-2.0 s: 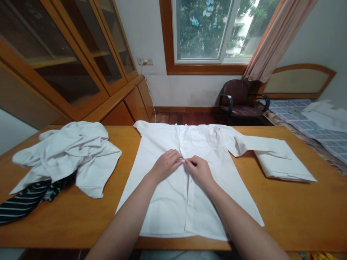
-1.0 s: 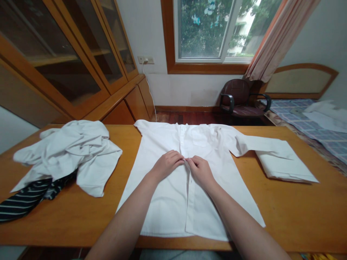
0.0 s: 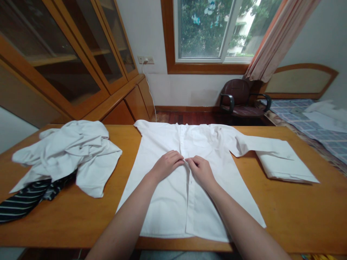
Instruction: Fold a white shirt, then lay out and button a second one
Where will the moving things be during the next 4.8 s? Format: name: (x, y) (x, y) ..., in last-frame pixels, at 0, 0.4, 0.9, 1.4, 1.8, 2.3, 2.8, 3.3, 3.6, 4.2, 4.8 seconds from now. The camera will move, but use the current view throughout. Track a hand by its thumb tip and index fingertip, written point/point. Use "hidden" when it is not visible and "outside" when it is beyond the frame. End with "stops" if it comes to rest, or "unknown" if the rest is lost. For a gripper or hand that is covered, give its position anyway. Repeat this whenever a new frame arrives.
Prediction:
right hand: (188, 160)/(185, 165) (188, 160)/(185, 164) (188, 160)/(185, 163) (188, 161)/(184, 164) (188, 161)/(184, 164) (188, 161)/(184, 163) (188, 161)/(184, 164) (188, 161)/(184, 164) (188, 160)/(184, 164) (188, 161)/(184, 163) (193, 156)/(190, 157)

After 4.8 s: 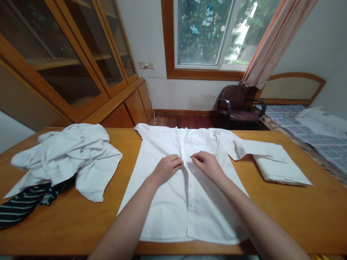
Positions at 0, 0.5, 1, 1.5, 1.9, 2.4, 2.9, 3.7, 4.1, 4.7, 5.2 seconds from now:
right hand: (193, 159)/(190, 160) (188, 164)/(185, 165) (187, 165)/(185, 165) (187, 165)/(186, 166) (188, 165)/(186, 166) (187, 165)/(186, 167) (187, 165)/(185, 165) (187, 165)/(187, 167) stops

